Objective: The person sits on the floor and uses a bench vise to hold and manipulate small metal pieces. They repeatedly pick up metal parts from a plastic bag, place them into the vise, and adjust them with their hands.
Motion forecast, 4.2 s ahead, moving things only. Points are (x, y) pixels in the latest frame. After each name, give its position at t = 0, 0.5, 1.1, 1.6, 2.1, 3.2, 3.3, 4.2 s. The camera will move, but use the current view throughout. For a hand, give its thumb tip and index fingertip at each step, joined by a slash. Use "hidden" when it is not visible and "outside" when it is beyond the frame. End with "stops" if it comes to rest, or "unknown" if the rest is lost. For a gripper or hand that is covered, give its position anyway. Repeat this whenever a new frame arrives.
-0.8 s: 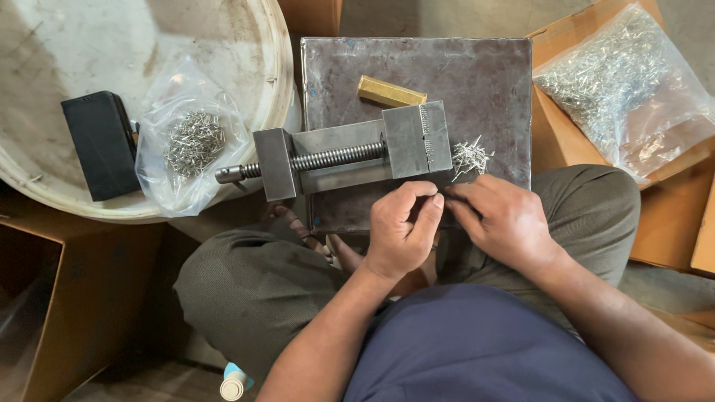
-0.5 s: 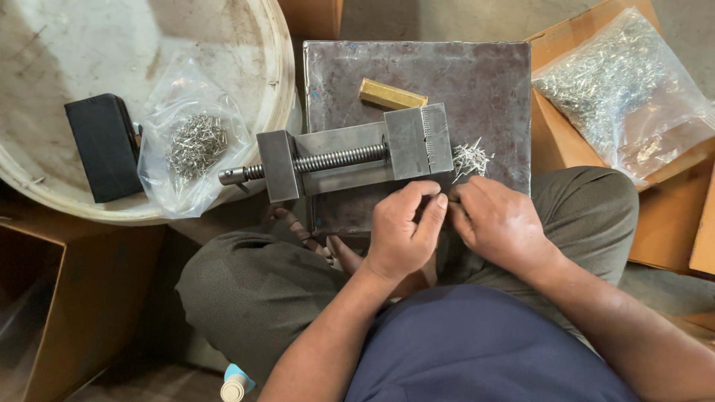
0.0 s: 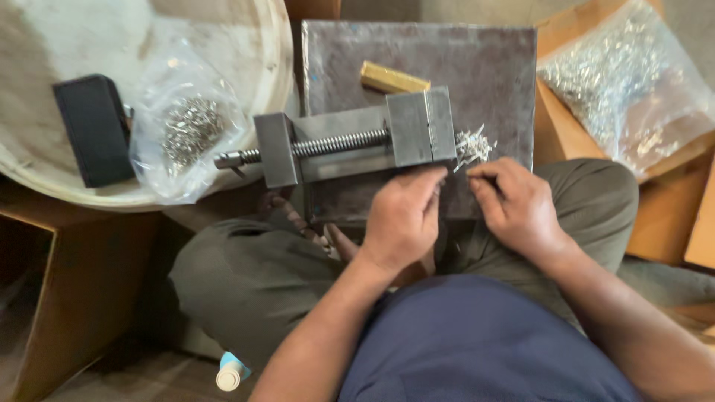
small metal pin: (459, 181) (466, 178) (456, 185) (448, 190) hidden (437, 153) (437, 152) hidden
left hand: (438, 190)/(445, 168) (440, 188)/(441, 172) (444, 190)/(445, 173) (443, 192)/(447, 177) (447, 210)/(455, 182) (461, 207)/(454, 183) stops
right hand: (474, 180)/(475, 171) (475, 182)/(478, 169) (469, 181)/(472, 175) (461, 203)/(456, 190) (473, 201)/(473, 197) (449, 161)/(449, 149) (460, 152)/(460, 139) (487, 169)/(489, 162)

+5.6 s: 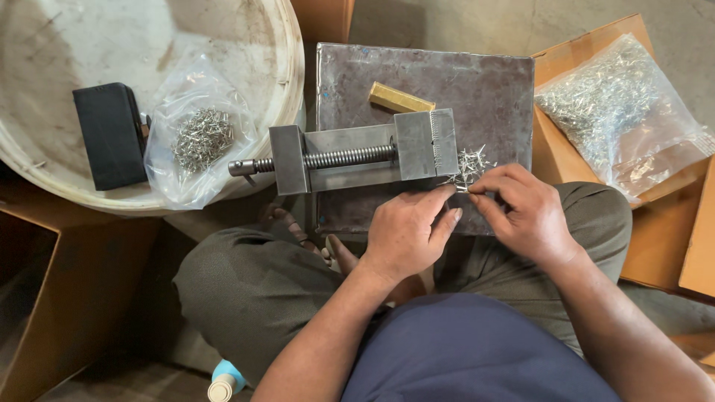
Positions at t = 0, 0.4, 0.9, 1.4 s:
small metal pin: (463, 190) (461, 201) (461, 199) (443, 165)
right hand: (476, 198)/(477, 187) (474, 207)/(474, 198) (474, 200)/(477, 191) (457, 169)/(460, 160)

